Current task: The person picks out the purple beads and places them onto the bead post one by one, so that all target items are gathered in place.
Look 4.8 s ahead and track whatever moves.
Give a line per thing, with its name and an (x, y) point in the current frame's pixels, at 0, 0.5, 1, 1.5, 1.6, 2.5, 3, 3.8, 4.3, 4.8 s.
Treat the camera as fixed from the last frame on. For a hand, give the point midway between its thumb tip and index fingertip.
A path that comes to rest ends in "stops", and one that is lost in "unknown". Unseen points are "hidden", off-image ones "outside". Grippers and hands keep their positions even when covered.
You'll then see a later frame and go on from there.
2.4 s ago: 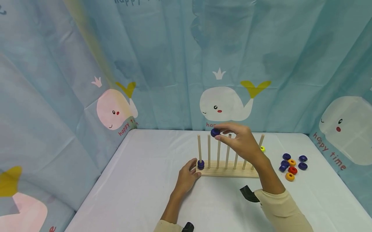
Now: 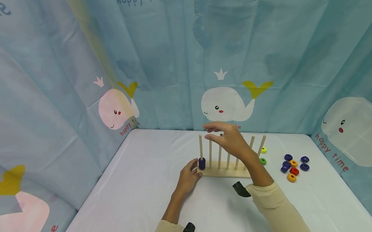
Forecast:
right hand: (201, 133) (216, 131) (236, 133) (253, 135) (257, 136) (279, 137) (296, 139) (307, 150) (309, 157) (308, 161)

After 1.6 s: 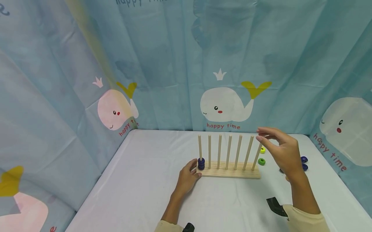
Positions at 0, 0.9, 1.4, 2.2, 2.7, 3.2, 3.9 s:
right hand: (256, 136) (277, 137) (295, 139) (305, 150) (307, 157) (307, 161) (303, 165)

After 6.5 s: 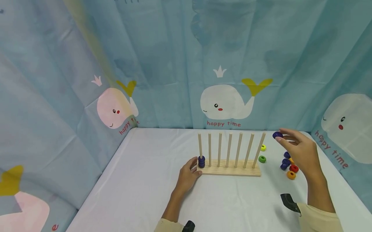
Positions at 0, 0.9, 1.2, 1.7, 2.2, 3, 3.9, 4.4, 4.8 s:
purple bead: (278, 135) (269, 124) (262, 123) (249, 127) (237, 128) (224, 128) (210, 129) (203, 130) (201, 132)
right hand: (278, 134) (268, 124) (261, 124) (248, 128) (235, 128) (221, 129) (206, 130) (199, 132) (196, 134)

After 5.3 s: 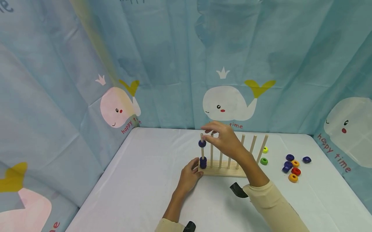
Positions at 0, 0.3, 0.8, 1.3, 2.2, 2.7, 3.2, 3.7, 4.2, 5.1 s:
purple bead: (202, 143) (203, 156) stops
right hand: (198, 134) (201, 133) (213, 132) (234, 130) (272, 133) (294, 138) (304, 144) (310, 151) (311, 155) (308, 160)

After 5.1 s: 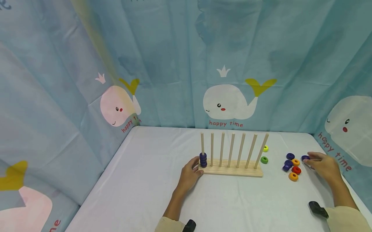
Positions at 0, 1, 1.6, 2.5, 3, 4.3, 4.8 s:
purple bead: (306, 159) (306, 159) (305, 159) (301, 150) (294, 141) (271, 125) (257, 125)
right hand: (308, 159) (307, 161) (307, 162) (302, 151) (292, 142) (270, 126) (255, 127)

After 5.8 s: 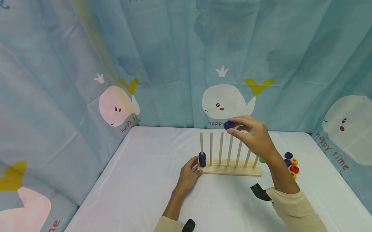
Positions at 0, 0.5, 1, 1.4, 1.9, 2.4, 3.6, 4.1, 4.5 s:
purple bead: (228, 125) (219, 127) (212, 128) (208, 130) (205, 130) (202, 131) (202, 152) stops
right hand: (226, 127) (215, 128) (208, 130) (204, 131) (200, 132) (198, 132) (225, 130) (251, 132) (268, 136)

